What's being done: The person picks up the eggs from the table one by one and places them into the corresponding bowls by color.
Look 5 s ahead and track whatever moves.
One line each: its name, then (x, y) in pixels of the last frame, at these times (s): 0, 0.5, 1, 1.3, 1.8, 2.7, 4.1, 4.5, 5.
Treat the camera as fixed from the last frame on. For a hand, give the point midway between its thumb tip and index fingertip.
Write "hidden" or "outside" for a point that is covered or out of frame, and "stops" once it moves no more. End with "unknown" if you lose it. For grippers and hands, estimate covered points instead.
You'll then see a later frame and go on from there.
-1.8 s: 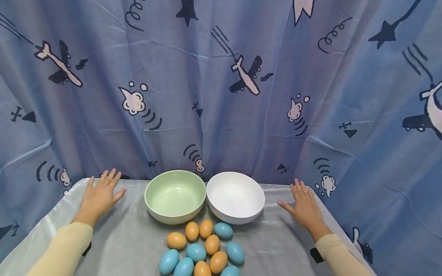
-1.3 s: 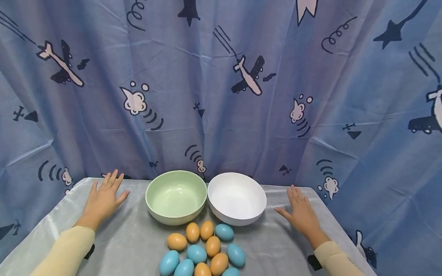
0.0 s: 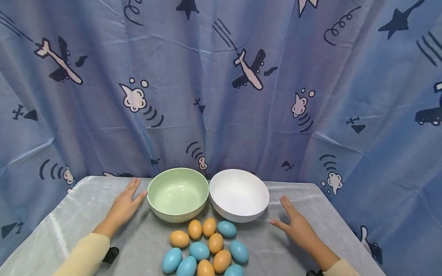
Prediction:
right hand: (282, 207) (278, 210) (275, 214) (273, 218) (267, 224) (255, 234) (247, 243) (245, 245) (244, 247)

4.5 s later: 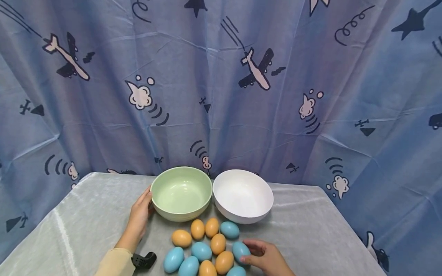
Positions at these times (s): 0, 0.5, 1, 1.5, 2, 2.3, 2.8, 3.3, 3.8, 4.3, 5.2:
blue egg: (241, 253) (241, 253) (241, 253) (241, 253) (242, 252) (241, 248) (239, 239) (238, 231) (237, 225) (236, 214) (236, 202)
right hand: (248, 247) (247, 249) (247, 249) (248, 250) (248, 249) (248, 244) (247, 236) (246, 228) (245, 220) (244, 210) (244, 198)

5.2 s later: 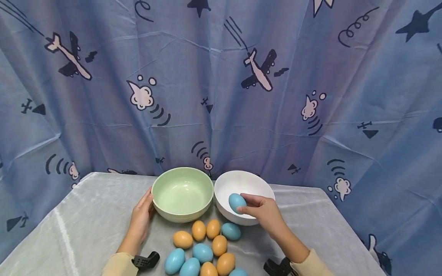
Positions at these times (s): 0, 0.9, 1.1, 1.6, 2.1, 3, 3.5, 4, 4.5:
blue egg: (238, 203) (235, 198) (234, 197) (233, 194) (231, 192) (231, 194) (230, 198) stops
right hand: (245, 199) (243, 195) (242, 194) (241, 191) (239, 190) (238, 193) (237, 196) stops

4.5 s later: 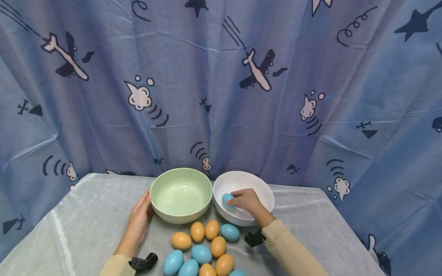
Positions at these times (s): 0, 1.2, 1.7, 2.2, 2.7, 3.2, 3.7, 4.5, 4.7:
right hand: (236, 198) (236, 198) (239, 186) (243, 199) (247, 226) (250, 248) (248, 260) (247, 265) (246, 265)

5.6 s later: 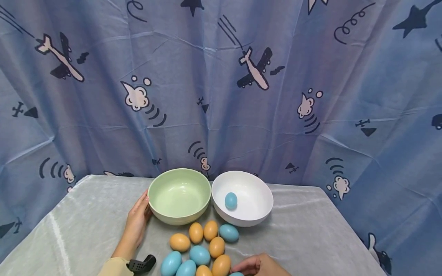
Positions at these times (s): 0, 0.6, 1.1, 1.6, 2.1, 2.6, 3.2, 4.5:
blue egg: (236, 274) (237, 275) (237, 274) (238, 274) (239, 272) (239, 271) (242, 261) (240, 216)
right hand: (242, 273) (242, 275) (243, 273) (244, 271) (246, 268) (247, 265) (251, 254) (250, 211)

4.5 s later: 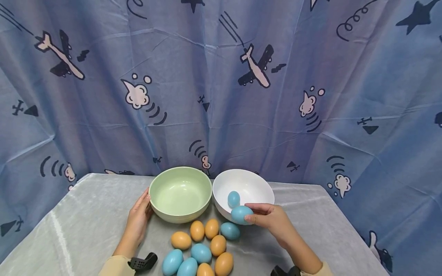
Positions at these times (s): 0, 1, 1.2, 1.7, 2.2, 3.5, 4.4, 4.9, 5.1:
blue egg: (242, 215) (241, 191) (240, 188) (241, 184) (241, 183) (240, 192) (238, 196) stops
right hand: (252, 210) (251, 188) (250, 184) (251, 180) (250, 181) (249, 189) (248, 192) (246, 187) (244, 190)

